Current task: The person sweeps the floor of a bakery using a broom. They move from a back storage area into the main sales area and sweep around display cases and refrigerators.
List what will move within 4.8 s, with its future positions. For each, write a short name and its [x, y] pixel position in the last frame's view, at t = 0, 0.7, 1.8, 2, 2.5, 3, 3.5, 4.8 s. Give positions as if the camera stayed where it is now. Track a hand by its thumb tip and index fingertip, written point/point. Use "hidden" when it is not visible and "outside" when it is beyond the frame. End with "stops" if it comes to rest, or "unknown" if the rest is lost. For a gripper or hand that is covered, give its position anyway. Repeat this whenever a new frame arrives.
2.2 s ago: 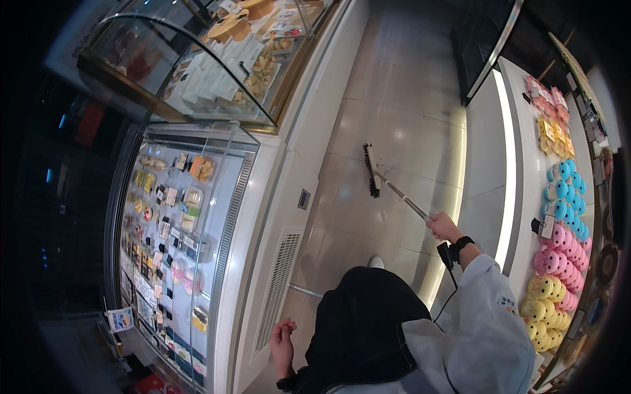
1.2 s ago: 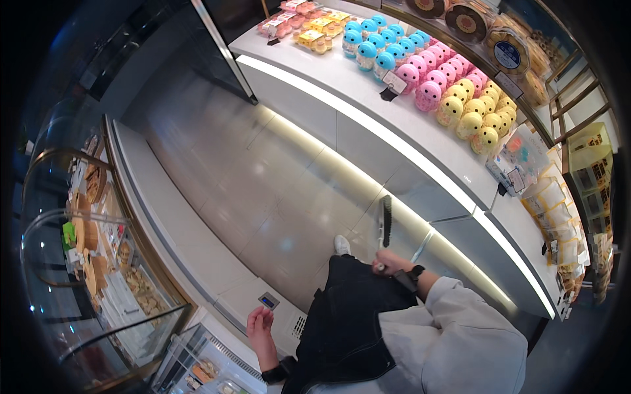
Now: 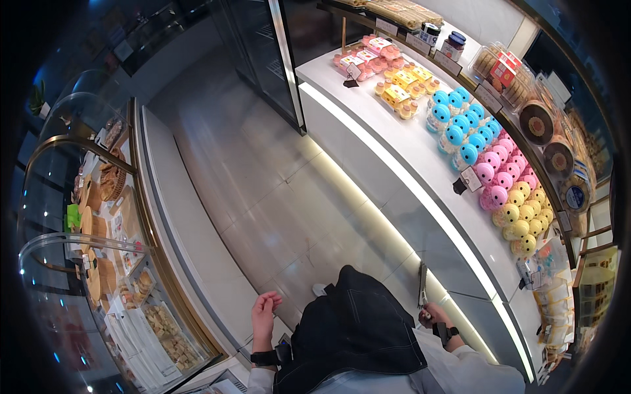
long-handled broom with black bristles: [422, 293] [309, 168] [308, 170] [319, 225] [346, 261] [266, 153] [277, 154] [275, 205]
left hand: [269, 299]/[274, 294] [242, 292]/[246, 291] [399, 299]/[392, 296] [405, 296]/[398, 294] [436, 298]/[430, 296] [391, 278]/[387, 275] [393, 280]/[389, 278] [393, 297]/[388, 295]
right hand: [422, 305]/[424, 307] [295, 186]/[298, 185] [344, 156]/[355, 154] [351, 169]/[355, 162] [339, 226]/[336, 220] [281, 121]/[284, 113] [322, 116]/[330, 109] [299, 193]/[303, 192]

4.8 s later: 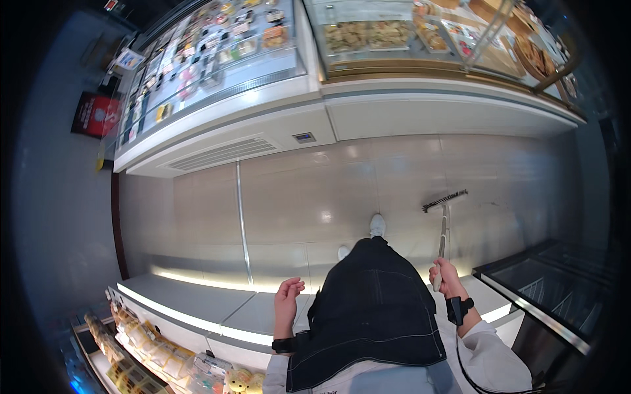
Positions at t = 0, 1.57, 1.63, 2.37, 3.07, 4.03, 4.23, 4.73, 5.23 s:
long-handled broom with black bristles: [444, 229] [495, 191] [485, 181] [480, 174] [532, 217] [503, 218] [537, 197] [556, 201] [502, 240]
left hand: [293, 284]/[298, 279] [359, 196]/[364, 194] [365, 183]/[370, 184] [438, 113]/[441, 116] [518, 121]/[519, 126] [553, 143]/[552, 147] [553, 137]/[551, 141] [555, 141]/[554, 146] [564, 154]/[563, 158]
right hand: [438, 258]/[437, 263] [494, 228]/[492, 232] [487, 228]/[485, 232] [486, 212]/[485, 217] [520, 249]/[517, 253] [504, 198]/[502, 200] [537, 178]/[537, 177] [547, 188]/[545, 189] [493, 220]/[493, 217]

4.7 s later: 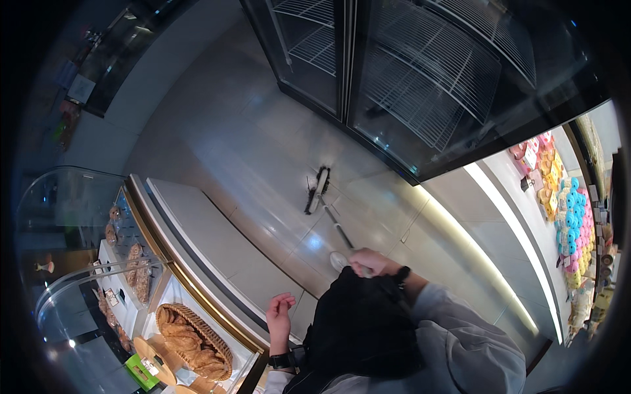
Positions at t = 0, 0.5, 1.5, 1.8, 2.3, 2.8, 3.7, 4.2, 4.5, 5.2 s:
long-handled broom with black bristles: [332, 218] [433, 255] [285, 143] [280, 134] [333, 234] [359, 220] [361, 262] [381, 258] [302, 184] [306, 224]
left hand: [283, 299]/[288, 295] [272, 269]/[278, 264] [284, 294]/[284, 289] [323, 309]/[322, 303] [389, 308]/[384, 303] [429, 315]/[424, 313] [438, 303]/[432, 300] [459, 308]/[454, 308] [417, 309]/[411, 306] [401, 305]/[395, 302]
right hand: [354, 268]/[358, 269] [439, 296]/[438, 300] [286, 169]/[288, 166] [297, 141]/[300, 141] [373, 204]/[383, 206] [379, 179]/[381, 178] [373, 212]/[377, 208] [375, 225]/[377, 220] [318, 144]/[321, 139] [325, 173]/[331, 173]

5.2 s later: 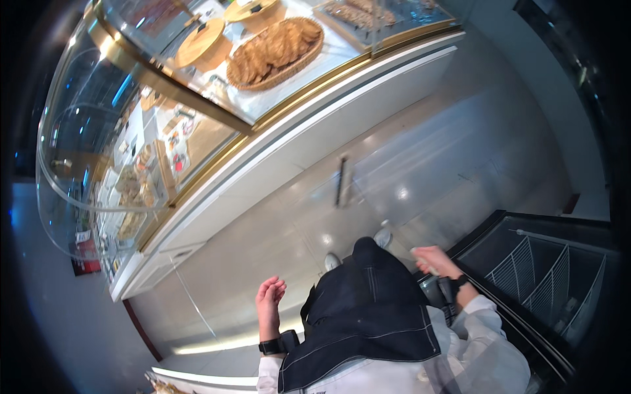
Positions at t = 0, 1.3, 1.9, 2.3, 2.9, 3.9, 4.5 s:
long-handled broom with black bristles: [377, 215] [361, 198] [418, 151] [488, 139] [459, 126] [490, 102] [535, 124]
left hand: [272, 285]/[276, 279] [278, 240]/[284, 235] [295, 194]/[300, 190] [364, 123]/[369, 124] [405, 67]/[409, 70] [455, 39]/[456, 43] [485, 40]/[486, 43]
right hand: [416, 251]/[414, 255] [399, 232]/[400, 238] [449, 180]/[451, 180] [502, 172]/[503, 174] [475, 163]/[473, 167] [512, 135]/[508, 138] [551, 157]/[548, 159]

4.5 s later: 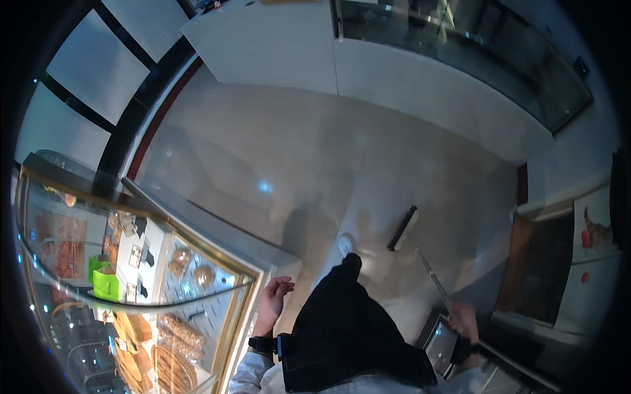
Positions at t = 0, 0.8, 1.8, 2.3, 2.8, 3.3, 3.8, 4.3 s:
long-handled broom with black bristles: [425, 262] [402, 179] [258, 78] [200, 98] [165, 124] [126, 159] [107, 203] [113, 228]
left hand: [284, 284]/[290, 279] [289, 238]/[291, 240] [223, 180]/[226, 182] [156, 161]/[159, 162] [121, 164]/[123, 165] [125, 197]/[128, 199] [123, 212]/[125, 211] [111, 267]/[114, 266]
right hand: [453, 306]/[451, 307] [451, 198]/[457, 201] [292, 71]/[299, 69] [206, 79]/[210, 75] [161, 96]/[164, 92] [132, 134]/[134, 131] [106, 190]/[107, 189] [106, 200]/[108, 199]

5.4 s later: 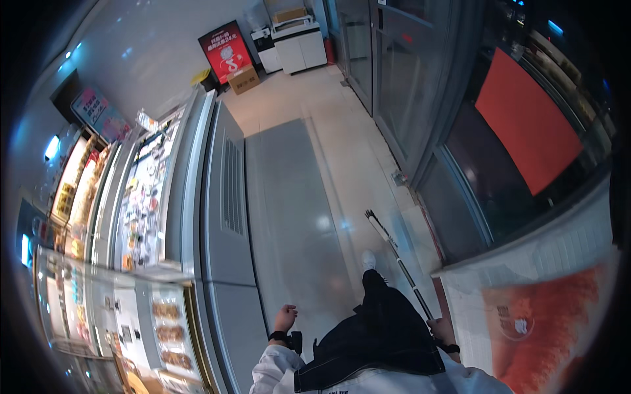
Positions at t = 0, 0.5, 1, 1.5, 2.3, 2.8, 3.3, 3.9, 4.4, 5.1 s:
long-handled broom with black bristles: [397, 256] [369, 143] [358, 121] [344, 98] [297, 115] [320, 103] [290, 138] [339, 87] [340, 102] [287, 179]
left hand: [292, 316]/[296, 314] [302, 286]/[304, 290] [264, 175]/[267, 178] [280, 195]/[282, 200] [306, 172]/[310, 176] [295, 170]/[297, 173] [315, 181]/[316, 185] [303, 156]/[305, 163] [317, 178]/[319, 182] [383, 202]/[381, 203]
right hand: [434, 326]/[437, 334] [391, 173]/[393, 177] [370, 141]/[371, 145] [347, 116]/[347, 116] [324, 105]/[330, 106] [339, 114]/[338, 114] [313, 129]/[320, 127] [351, 93]/[355, 96] [353, 111]/[354, 111] [308, 171]/[312, 172]

